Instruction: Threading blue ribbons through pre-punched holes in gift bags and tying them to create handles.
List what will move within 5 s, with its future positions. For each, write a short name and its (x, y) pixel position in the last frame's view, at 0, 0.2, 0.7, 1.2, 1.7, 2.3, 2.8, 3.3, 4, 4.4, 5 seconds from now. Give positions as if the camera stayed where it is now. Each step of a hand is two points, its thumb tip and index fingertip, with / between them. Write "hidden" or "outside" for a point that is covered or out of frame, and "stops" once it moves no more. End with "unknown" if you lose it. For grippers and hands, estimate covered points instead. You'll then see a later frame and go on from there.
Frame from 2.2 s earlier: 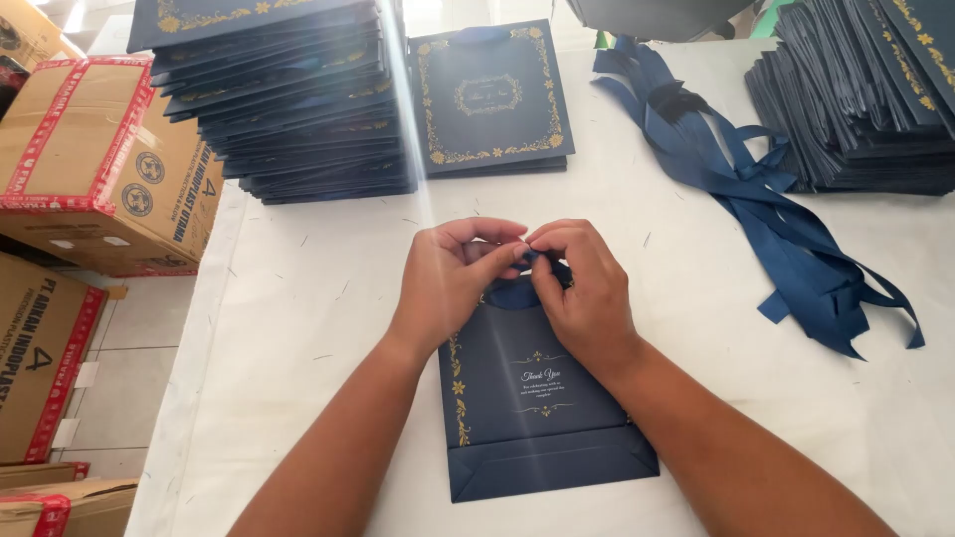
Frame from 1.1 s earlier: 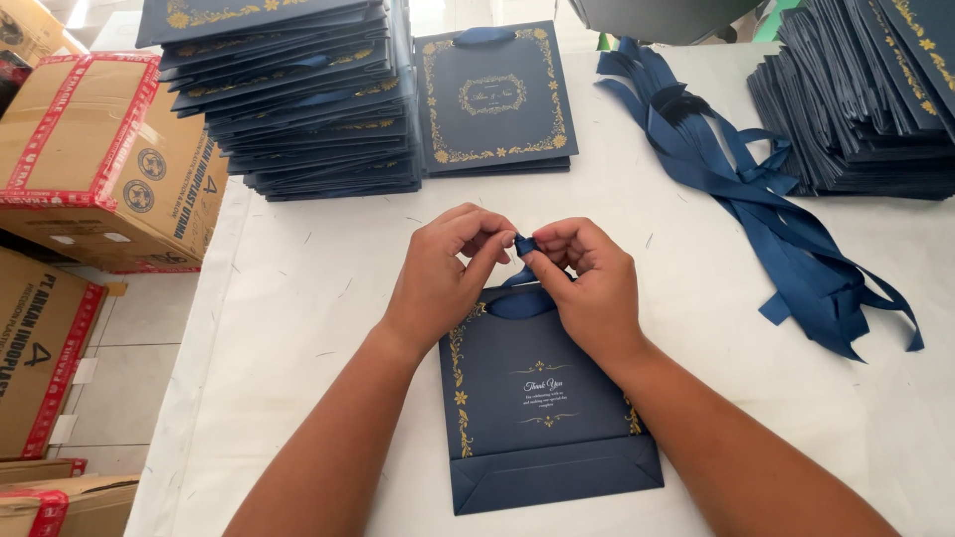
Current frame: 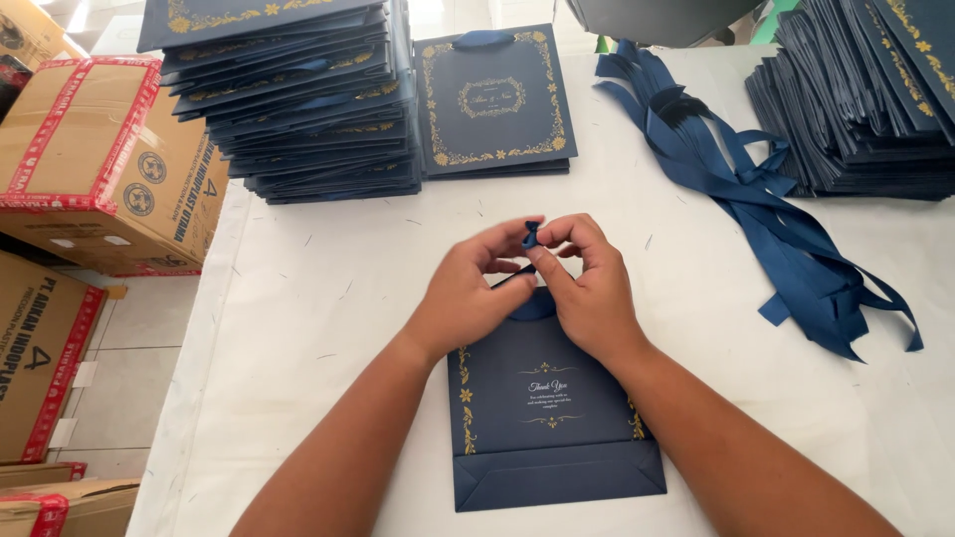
navy gift bag with gold border: (551, 398) (548, 399) (546, 400) (546, 400) (544, 401) (546, 399) (545, 400) (546, 401) (578, 411) (668, 495) (689, 468)
blue ribbon handle: (533, 286) (535, 290) (537, 286) (533, 293) (537, 289) (540, 288) (537, 289) (535, 290) (629, 255) (711, 501) (656, 446)
left hand: (536, 278)/(544, 220) (544, 268)/(551, 263) (533, 263)/(541, 263) (529, 263)/(539, 260) (526, 264)/(536, 262) (539, 256)/(544, 252) (538, 259)/(542, 252) (533, 260)/(540, 254) (508, 326)/(505, 322) (571, 532)/outside outside
right hand: (532, 248)/(538, 245) (537, 247)/(542, 247) (545, 245)/(542, 247) (536, 264)/(545, 258) (549, 253)/(553, 251) (548, 236)/(551, 239) (533, 261)/(541, 252) (544, 260)/(550, 260) (682, 176)/(701, 175) (722, 432)/(737, 362) outside/(674, 508)

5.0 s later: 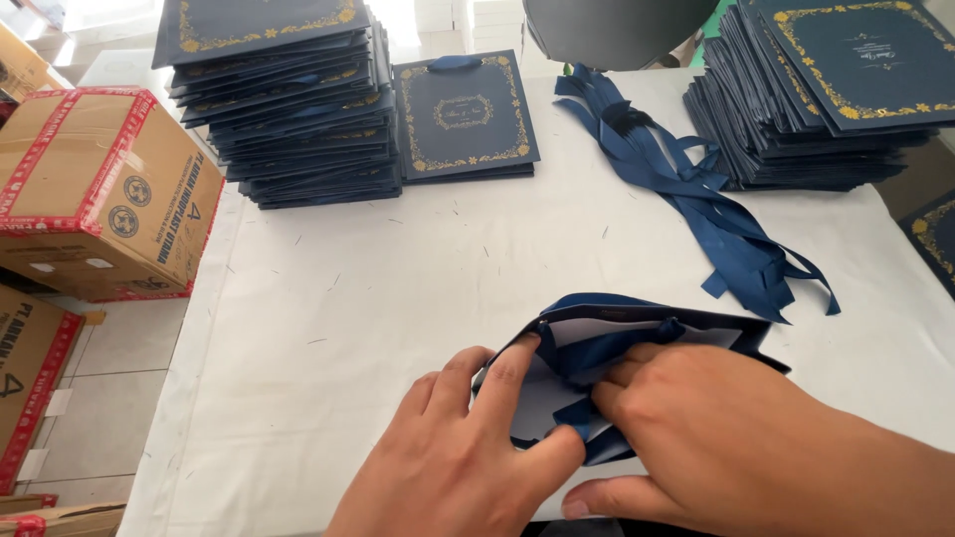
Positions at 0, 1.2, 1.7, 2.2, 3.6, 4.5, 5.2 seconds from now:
navy gift bag with gold border: (619, 373) (604, 229) outside (443, 91) (463, 103) stops
blue ribbon handle: (597, 365) (524, 163) outside (454, 50) stops
navy gift bag with gold border: (862, 63) (862, 63) (862, 63) (862, 63) (862, 63) (846, 45) (586, 357)
left hand: (551, 456)/(535, 456) (482, 211)/(448, 165) (471, 185)/(473, 167) (492, 208)/(498, 205) (511, 237)/(513, 237) (502, 241)/(511, 261) (544, 327)/(554, 270)
right hand: (569, 509)/(621, 430) (679, 272)/(639, 232) (606, 92)/(600, 94) (447, 141)/(454, 98) (430, 101)/(427, 57) (845, 108)/(839, 69) (650, 261)/(629, 252)

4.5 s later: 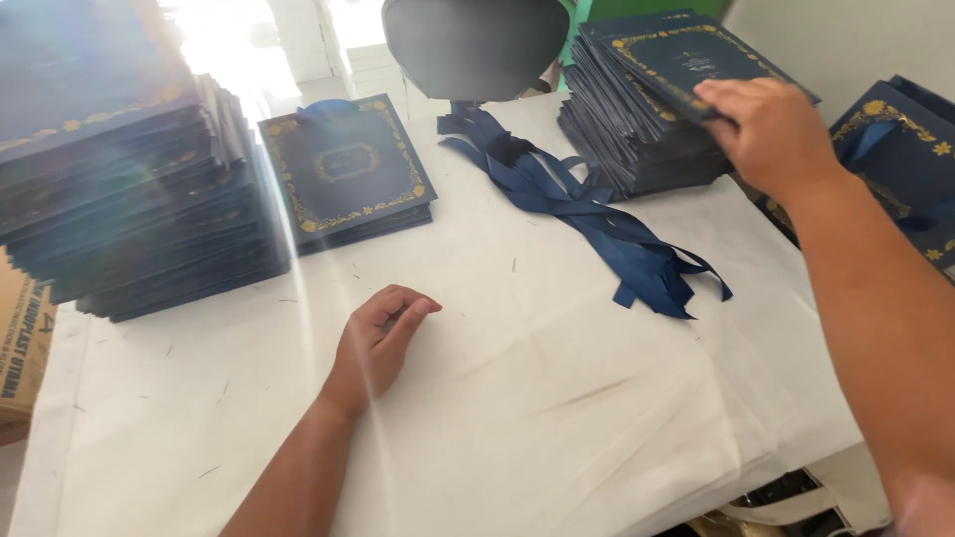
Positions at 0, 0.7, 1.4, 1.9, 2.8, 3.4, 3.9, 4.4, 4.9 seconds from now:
navy gift bag with gold border: (698, 67) (529, 410) (468, 415) (467, 418) (466, 426) stops
blue ribbon handle: hidden hidden (579, 196) (536, 189) (532, 259) (551, 281) (550, 281) (555, 286) (554, 289)
left hand: (423, 300)/(436, 318) (481, 387)/(481, 323) (476, 411)/(485, 333) (484, 380)/(459, 269) (438, 322)/(416, 338) (424, 319)/(430, 307) (453, 342)/(434, 272) (441, 312)/(435, 280) (441, 307)/(429, 275)
right hand: (711, 123)/(698, 90) (575, 288)/(554, 283) (565, 208)/(573, 199) (530, 195)/(541, 193) (606, 198)/(624, 184) (456, 304)/(450, 294) (456, 323)/(468, 315) (460, 331)/(461, 317) (464, 307)/(455, 284)

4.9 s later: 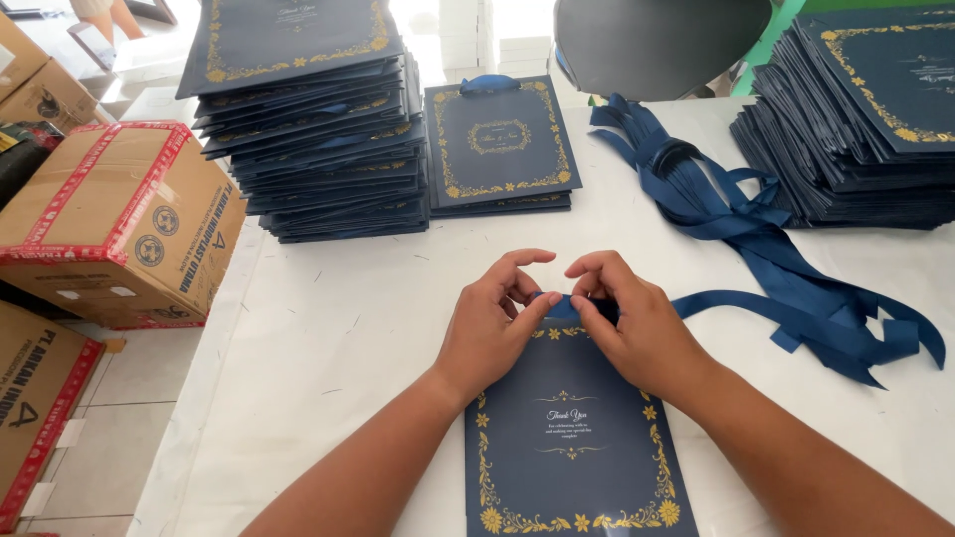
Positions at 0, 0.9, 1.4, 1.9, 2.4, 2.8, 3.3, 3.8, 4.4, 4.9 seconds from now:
left hand: (556, 298)/(549, 262) (555, 293)/(553, 294) (562, 299)/(561, 285) (558, 292)/(561, 275) (560, 299)/(560, 290) (557, 301)/(561, 292) (547, 304)/(559, 294) (551, 305)/(558, 295) (558, 298)/(561, 291) (561, 302)/(566, 300)
right hand: (578, 304)/(573, 278) (565, 307)/(571, 291) (568, 301)/(570, 300) stops

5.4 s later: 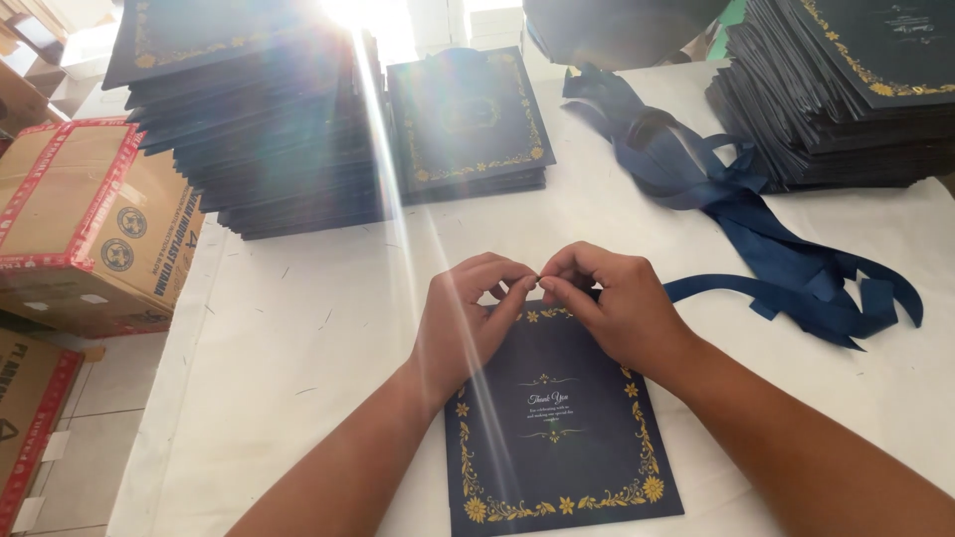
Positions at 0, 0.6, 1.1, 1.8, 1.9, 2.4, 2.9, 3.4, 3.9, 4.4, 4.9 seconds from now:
navy gift bag with gold border: (555, 415) (553, 426) (535, 431) (560, 435) (566, 437) (581, 446) (572, 442) (574, 444) (571, 439) (574, 443) (548, 439)
blue ribbon handle: (686, 286) (703, 275) (702, 299) (697, 302) (701, 301) (694, 300) (694, 301) (693, 301) (693, 299) (704, 304) (700, 348)
left hand: (535, 279)/(541, 279) (568, 375)/(554, 307) (529, 352)/(521, 314) (532, 346)/(548, 329) (533, 346)/(550, 329) (530, 346)/(568, 343) (531, 343)/(552, 324) (544, 346)/(557, 325) (545, 339)/(555, 317) (522, 323)/(537, 286) (484, 289)/(496, 257)
right hand: (544, 280)/(541, 279) (574, 270)/(580, 275) (549, 306)/(558, 308) (547, 332)/(563, 339) (547, 335)/(565, 341) (557, 339)/(569, 344) (552, 336)/(562, 344) (550, 336)/(560, 343) (553, 334)/(559, 336) (541, 353)/(550, 311) (532, 346)/(562, 321)

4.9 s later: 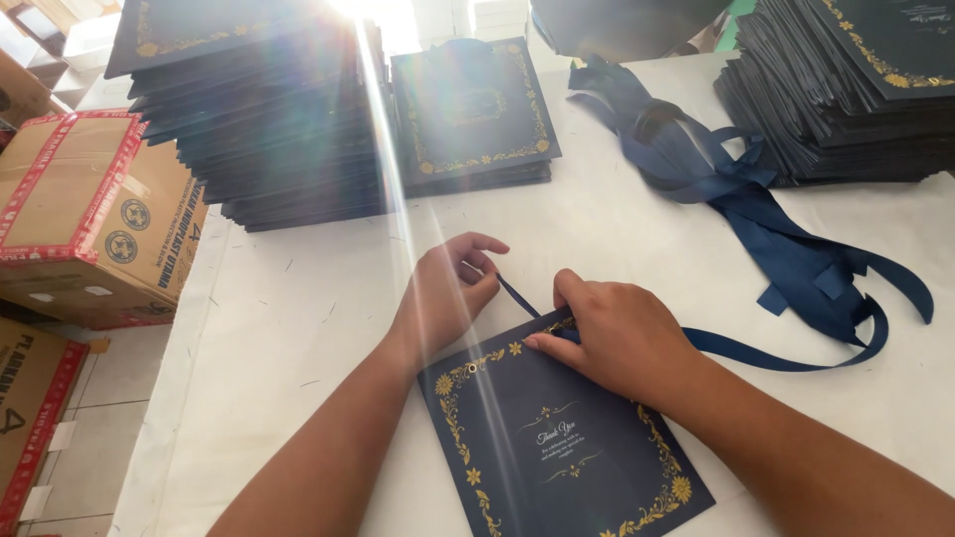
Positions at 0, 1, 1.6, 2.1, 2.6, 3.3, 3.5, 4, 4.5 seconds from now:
navy gift bag with gold border: (555, 433) (559, 432) (559, 434) (559, 434) (566, 429) (592, 419) (602, 418) stops
blue ribbon handle: (709, 343) (714, 346) (720, 350) (726, 340) (552, 273) (485, 276) (502, 273) (538, 265) (549, 282)
left hand: (490, 282)/(503, 250) (502, 283)/(501, 277) (519, 305)/(516, 303) (530, 314)/(556, 280) (558, 310)/(530, 318) (354, 213)/(409, 198) (411, 212)/(477, 193) (493, 236)/(510, 225) (564, 294)/(565, 280)
right hand: (538, 340)/(569, 315) (543, 349)/(566, 317) (561, 348)/(558, 313) (582, 337)/(563, 307) (533, 343)/(538, 334) (571, 362)/(579, 292) (544, 343)/(557, 252) (569, 286)/(568, 293) (574, 295)/(556, 231)

